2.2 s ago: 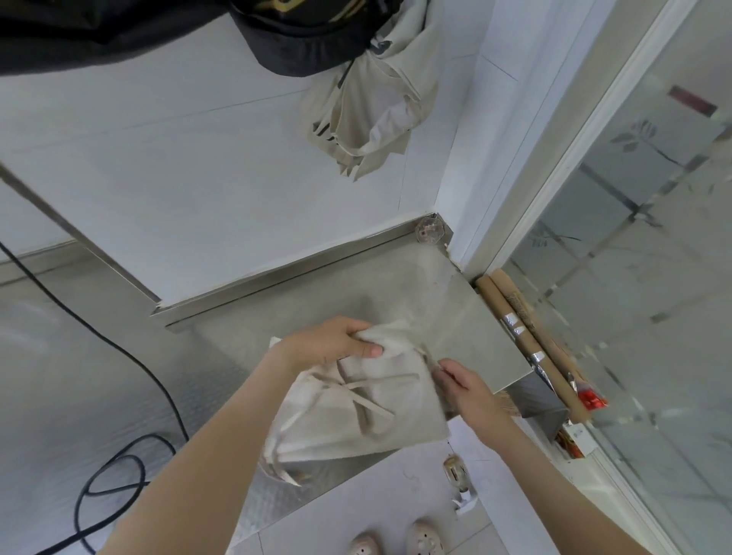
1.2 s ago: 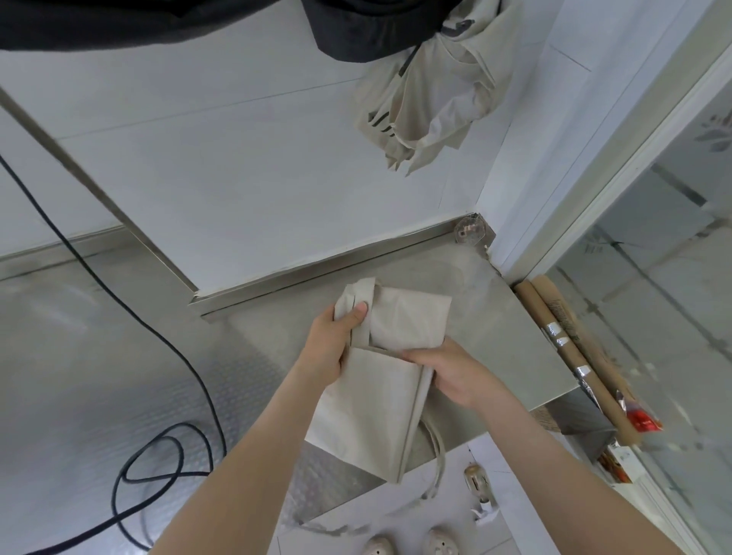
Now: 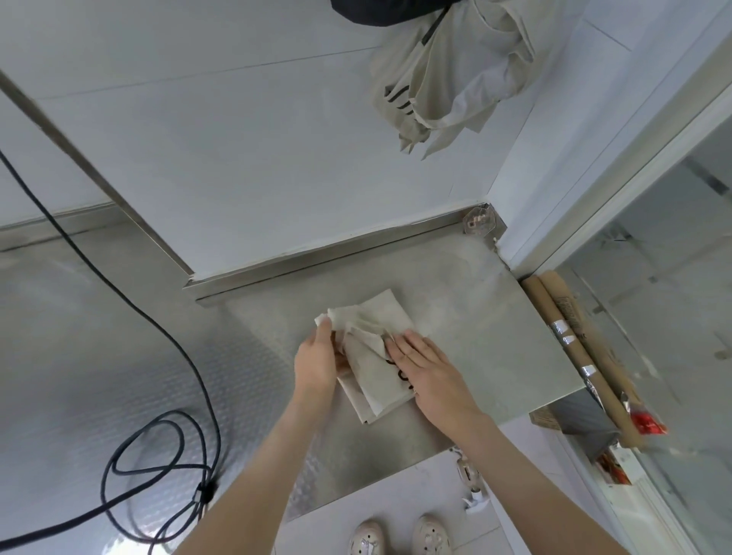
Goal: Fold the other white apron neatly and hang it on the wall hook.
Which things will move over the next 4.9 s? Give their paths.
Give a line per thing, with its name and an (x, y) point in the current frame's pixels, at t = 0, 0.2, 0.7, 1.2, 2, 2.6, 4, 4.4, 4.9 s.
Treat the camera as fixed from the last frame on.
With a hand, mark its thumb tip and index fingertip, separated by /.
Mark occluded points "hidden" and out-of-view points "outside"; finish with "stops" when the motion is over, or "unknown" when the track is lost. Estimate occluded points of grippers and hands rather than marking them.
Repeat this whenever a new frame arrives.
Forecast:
white apron with cooking print: (372, 352) (366, 356) (385, 358) (383, 368) (384, 362) (418, 348) (387, 346) (377, 335) (376, 326)
left hand: (327, 321)/(347, 337) (351, 329)/(311, 357) (395, 365)/(358, 344) (370, 385)/(380, 326) (306, 322)/(302, 336) (377, 346)/(377, 329) (362, 327)/(362, 328) (394, 344)/(396, 339) (390, 329)/(398, 322)
right hand: (416, 373)/(391, 350) (405, 391)/(375, 354) (404, 364)/(390, 343) (386, 348)/(374, 343) (385, 375)/(374, 358) (465, 335)/(443, 348) (427, 363)/(414, 364) (451, 338)/(446, 345) (435, 368)/(426, 369)

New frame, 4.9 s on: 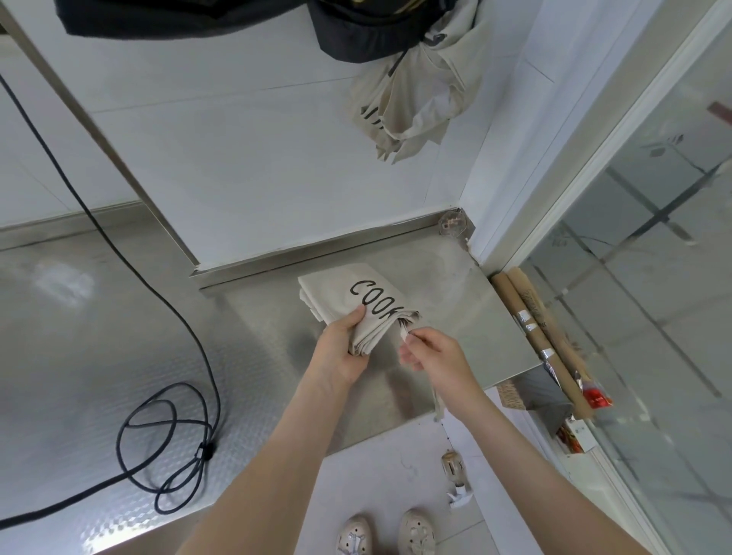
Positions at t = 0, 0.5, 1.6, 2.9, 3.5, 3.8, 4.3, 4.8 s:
white apron with cooking print: (357, 304) (364, 285) (375, 375) (371, 360) (365, 360) (371, 359) (382, 364) (375, 362)
left hand: (369, 306)/(377, 302) (357, 295)/(369, 293) (361, 382)/(367, 378) (357, 407)/(325, 353) (279, 352)/(284, 363) (314, 298)/(318, 324) (385, 296)/(394, 296) (405, 321)/(424, 318)
right hand: (407, 339)/(399, 340) (413, 340)/(418, 354) (428, 299)/(444, 310) (382, 340)/(393, 315) (398, 351)/(387, 331) (411, 330)/(401, 336) (414, 312)/(407, 325) (410, 295)/(415, 297)

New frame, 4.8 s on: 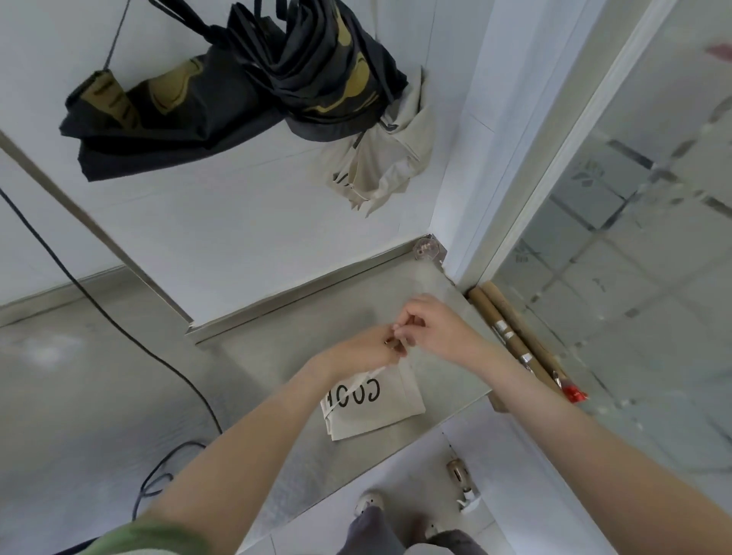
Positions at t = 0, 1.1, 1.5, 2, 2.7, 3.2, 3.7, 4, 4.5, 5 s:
white apron with cooking print: (373, 397) (371, 394) (373, 395) (372, 391) (374, 394) (375, 398) (375, 382) (377, 388) (377, 383) (375, 376)
left hand: (396, 354)/(411, 351) (391, 351)/(392, 351) (396, 348)/(400, 355) (356, 344)/(373, 357) (339, 363)/(344, 382) (408, 349)/(403, 357) (317, 360)/(328, 360) (399, 328)/(397, 337) (397, 349)/(400, 360) (399, 351)/(397, 363)
right hand: (397, 331)/(401, 334) (392, 342)/(397, 357) (405, 331)/(403, 343) (422, 329)/(423, 338) (419, 371)/(425, 334) (404, 359)/(392, 356) (448, 365)/(445, 368) (395, 364)/(389, 367) (402, 355)/(406, 357) (402, 347)/(404, 347)

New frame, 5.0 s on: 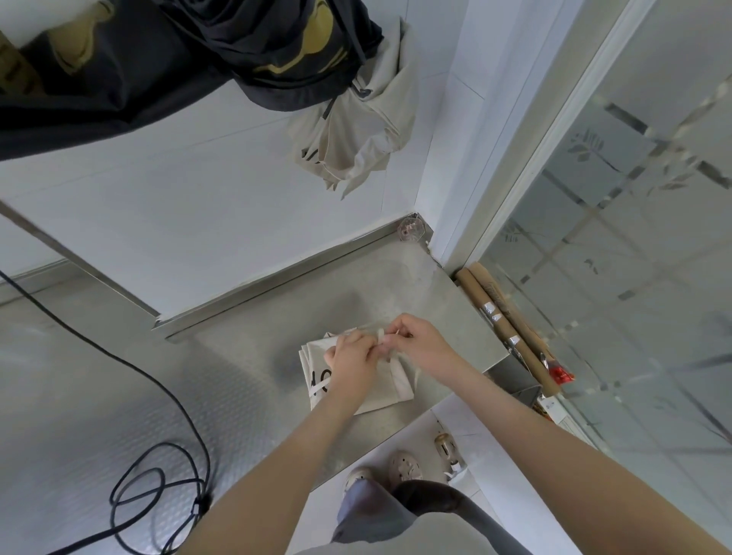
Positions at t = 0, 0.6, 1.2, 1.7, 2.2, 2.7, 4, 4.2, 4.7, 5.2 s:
white apron with cooking print: (358, 368) (356, 373) (357, 373) (357, 374) (362, 377) (361, 376) (382, 365) (387, 351) (400, 173) outside
left hand: (382, 340)/(381, 353) (364, 341)/(371, 357) (370, 349)/(384, 364) (376, 344)/(383, 357) (379, 354)/(380, 355) (361, 390)/(380, 357) (348, 363)/(342, 349) (352, 326)/(354, 322) (373, 94)/(367, 112) unknown
right hand: (385, 336)/(387, 337) (418, 351)/(414, 365) (384, 351)/(370, 348) (386, 354)/(386, 341) (392, 354)/(383, 345) (383, 352)/(379, 353) (361, 364)/(370, 372) (359, 329)/(371, 340) (377, 111)/(380, 130) unknown

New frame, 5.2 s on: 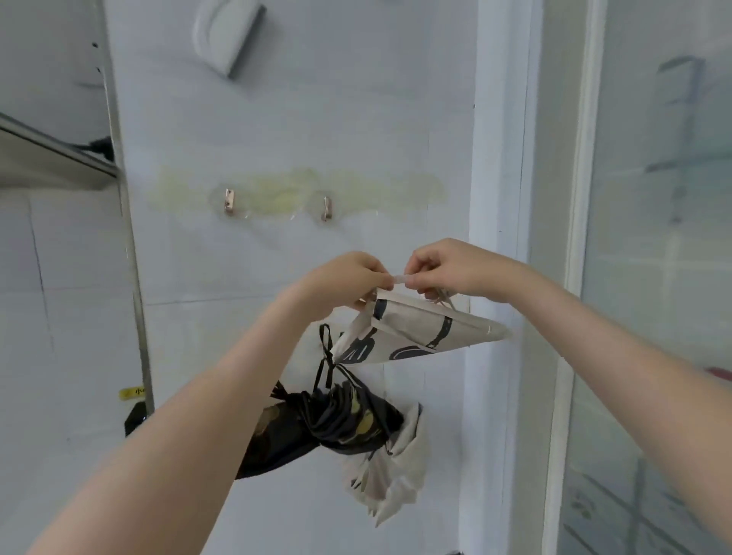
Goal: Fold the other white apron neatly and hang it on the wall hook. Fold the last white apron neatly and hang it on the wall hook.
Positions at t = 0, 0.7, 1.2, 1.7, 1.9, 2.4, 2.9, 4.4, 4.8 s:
white apron with cooking print: (409, 328) (337, 246) (334, 245) (332, 253) stops
left hand: (390, 278)/(389, 289) (306, 198)/(308, 206) (303, 209)/(314, 209) (251, 209)/(263, 217) (171, 262)/(178, 270) outside outside outside (276, 548)/outside
right hand: (406, 283)/(408, 285) (327, 194)/(326, 199) (336, 202)/(331, 203) (274, 184)/(263, 180) (186, 238)/(180, 242) outside outside outside outside

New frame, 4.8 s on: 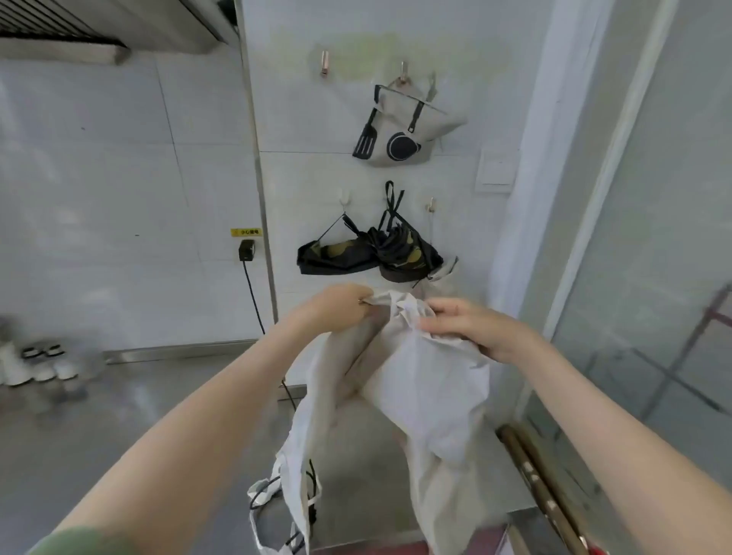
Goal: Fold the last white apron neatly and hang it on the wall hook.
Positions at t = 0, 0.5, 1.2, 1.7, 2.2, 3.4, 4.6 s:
white apron with cooking print: (395, 400) (455, 404) (481, 448) (436, 422) (458, 443) (418, 457) (422, 462)
left hand: (364, 302)/(359, 313) (481, 314)/(480, 325) (467, 332)/(478, 331) (449, 350)/(467, 343) (465, 348)/(456, 341) (414, 341)/(426, 366) (408, 328)/(417, 343)
right hand: (412, 325)/(412, 333) (481, 338)/(486, 328) (511, 371)/(501, 359) (501, 347)/(531, 336) (501, 323)/(497, 327) (535, 375)/(528, 374) (481, 440)/(479, 413)

